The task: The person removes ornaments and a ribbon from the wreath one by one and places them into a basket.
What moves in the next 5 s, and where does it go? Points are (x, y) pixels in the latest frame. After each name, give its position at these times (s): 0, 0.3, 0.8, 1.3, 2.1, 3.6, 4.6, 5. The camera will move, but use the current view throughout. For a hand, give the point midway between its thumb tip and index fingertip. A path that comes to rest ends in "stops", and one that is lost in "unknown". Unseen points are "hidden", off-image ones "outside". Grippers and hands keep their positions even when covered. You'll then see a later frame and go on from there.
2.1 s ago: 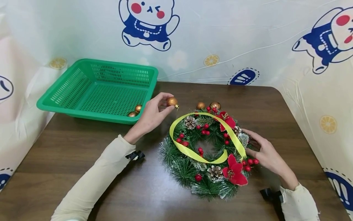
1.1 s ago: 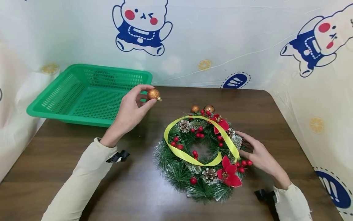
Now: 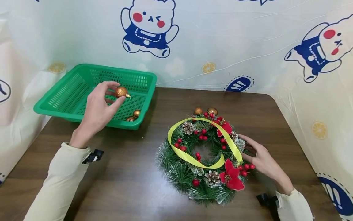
small gold glitter bauble: (121, 92) (121, 94) (125, 99) stops
small gold glitter bauble: (199, 112) (199, 112) (199, 112) (199, 112) (199, 112) (199, 112) (199, 112) (184, 111)
left hand: (116, 92) (112, 95) (115, 102) (115, 101) (119, 98) (172, 105) (178, 108) (178, 111)
right hand: (233, 145) (234, 145) (233, 145) (233, 145) (233, 145) (226, 135) stops

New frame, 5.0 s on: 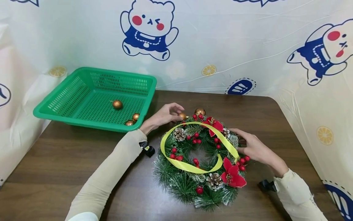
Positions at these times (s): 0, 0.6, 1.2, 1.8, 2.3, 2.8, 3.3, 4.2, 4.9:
small gold glitter bauble: (182, 116) (180, 111) (180, 110) (184, 107) (185, 103) (183, 98) (176, 99) (140, 98) (127, 99)
left hand: (178, 114) (177, 110) (176, 109) (181, 106) (182, 101) (178, 96) (171, 97) (136, 95) (122, 98)

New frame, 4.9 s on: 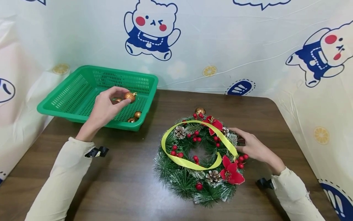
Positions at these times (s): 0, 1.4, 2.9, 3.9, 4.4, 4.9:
small gold glitter bauble: (130, 97) (133, 108) stops
left hand: (125, 96) (120, 100) (134, 99) (177, 102) (184, 107) (187, 105)

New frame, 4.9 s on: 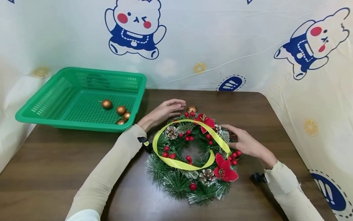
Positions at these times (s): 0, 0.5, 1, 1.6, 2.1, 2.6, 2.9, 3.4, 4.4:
larger shiny gold bauble: (191, 110) (191, 110) (187, 110) (183, 105) (179, 103) (173, 103) (172, 102) (173, 106) (172, 106)
left hand: (178, 104) (183, 104) (182, 108) (180, 103) (177, 102) (169, 102) (169, 101) (170, 107) (170, 106)

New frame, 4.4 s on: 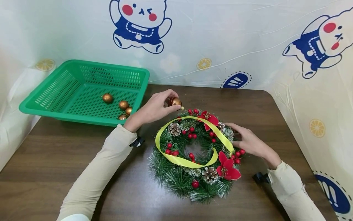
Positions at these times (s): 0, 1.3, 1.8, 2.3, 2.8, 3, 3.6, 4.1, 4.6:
larger shiny gold bauble: (176, 103) (178, 99) (168, 89) (149, 89) (124, 88) (116, 90) (105, 90) (105, 95) (108, 100)
left hand: (174, 103) (176, 99) (167, 87) (148, 88) (123, 87) (114, 88) (102, 88) (103, 93) (107, 100)

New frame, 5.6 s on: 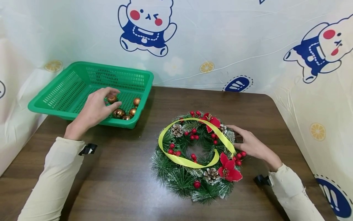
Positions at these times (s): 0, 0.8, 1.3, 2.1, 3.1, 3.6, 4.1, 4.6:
yellow satin ribbon: (187, 119) (187, 119) (187, 119) (182, 116) (177, 115) (169, 86) (149, 70) (115, 47)
left hand: (115, 98) (146, 120) (162, 141) (158, 138) (147, 118) (139, 99) (121, 80) (90, 52)
right hand: (223, 135) (226, 131) (219, 138) (215, 139) (230, 118) (222, 105) (204, 95) (173, 86)

